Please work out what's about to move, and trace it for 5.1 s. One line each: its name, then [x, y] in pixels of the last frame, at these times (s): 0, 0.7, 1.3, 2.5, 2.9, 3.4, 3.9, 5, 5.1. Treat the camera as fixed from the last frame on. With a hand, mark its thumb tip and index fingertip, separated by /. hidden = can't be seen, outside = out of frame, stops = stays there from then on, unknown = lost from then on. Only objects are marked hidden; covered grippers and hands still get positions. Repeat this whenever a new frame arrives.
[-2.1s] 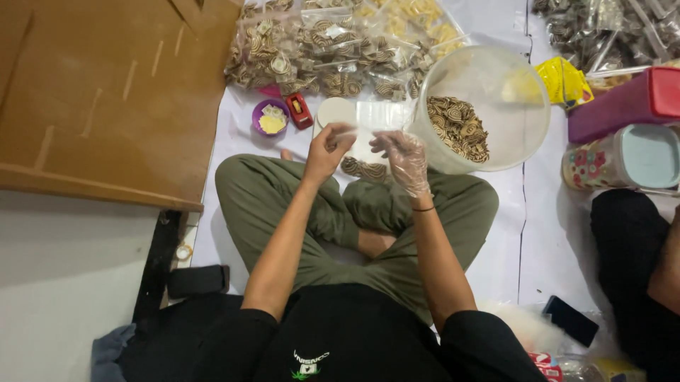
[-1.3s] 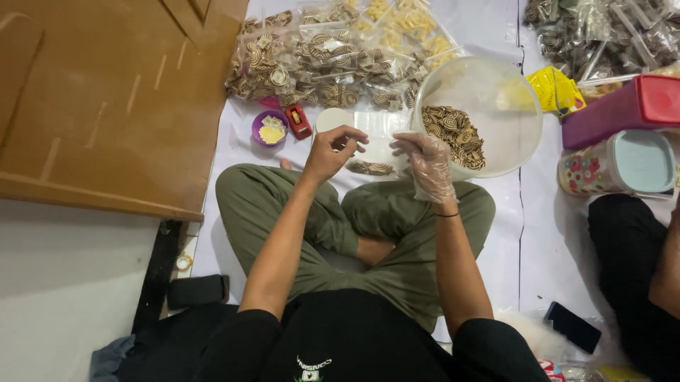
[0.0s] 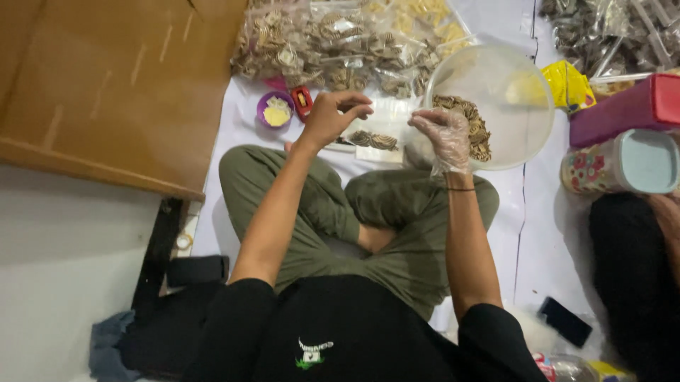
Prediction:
clear plastic bag of striped snacks: [377, 131] [381, 141] [383, 142] [386, 145] [379, 144] [385, 136] [386, 147] [384, 138] [383, 136]
left hand: [372, 111]/[372, 103] [367, 118]/[369, 115] [360, 124]/[370, 121] [366, 130]/[370, 122] [362, 128]/[369, 124] [367, 129]/[370, 118] [361, 132]/[372, 127] [365, 120]/[366, 108] [363, 119]/[364, 106]
right hand: [408, 121]/[412, 113] [410, 124]/[411, 126] [423, 130]/[417, 127] [411, 130]/[414, 127] [414, 135]/[407, 136] [409, 131]/[409, 130] [415, 136]/[411, 134] [411, 124]/[409, 124] [410, 123]/[408, 123]

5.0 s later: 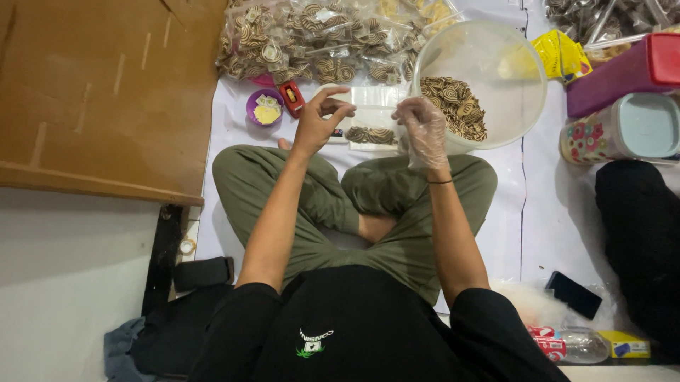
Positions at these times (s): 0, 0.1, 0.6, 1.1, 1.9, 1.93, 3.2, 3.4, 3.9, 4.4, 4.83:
clear plastic bag of striped snacks: [372, 126] [371, 124] [367, 121] [369, 120] [358, 122] [359, 122] [362, 135] stops
left hand: [351, 109]/[351, 97] [349, 108]/[349, 95] [352, 101]/[355, 94] [366, 108]/[366, 100] [326, 102]/[324, 97] [318, 105]/[316, 100] [296, 108]/[294, 111] [300, 108]/[297, 110] [303, 111]/[303, 113] stops
right hand: [398, 110]/[396, 109] [397, 109]/[394, 109] [398, 102]/[397, 99] [393, 99]/[391, 100] [368, 107]/[371, 107] [369, 108]/[372, 107] [373, 125]/[370, 125] stops

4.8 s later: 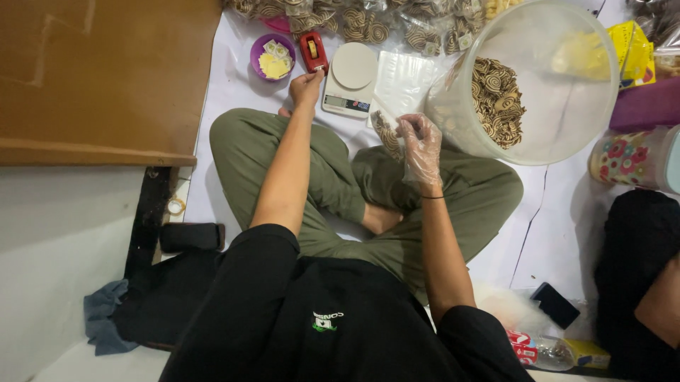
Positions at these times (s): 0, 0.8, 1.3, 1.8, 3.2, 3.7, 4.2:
clear plastic bag of striped snacks: [387, 128] [392, 119] [394, 132] [399, 136] [394, 123] [389, 118] [387, 88]
left hand: [321, 71]/[321, 76] [346, 84]/[344, 80] [397, 120]/[399, 106] [406, 123]/[400, 90] [400, 119]/[391, 114] [389, 92]/[388, 75] [387, 65]/[377, 51]
right hand: [404, 121]/[399, 121] [408, 112]/[404, 112] [406, 111]/[402, 108] [408, 114]/[404, 111] [393, 124]/[403, 109] [407, 108]/[408, 114] [401, 97]/[404, 94]

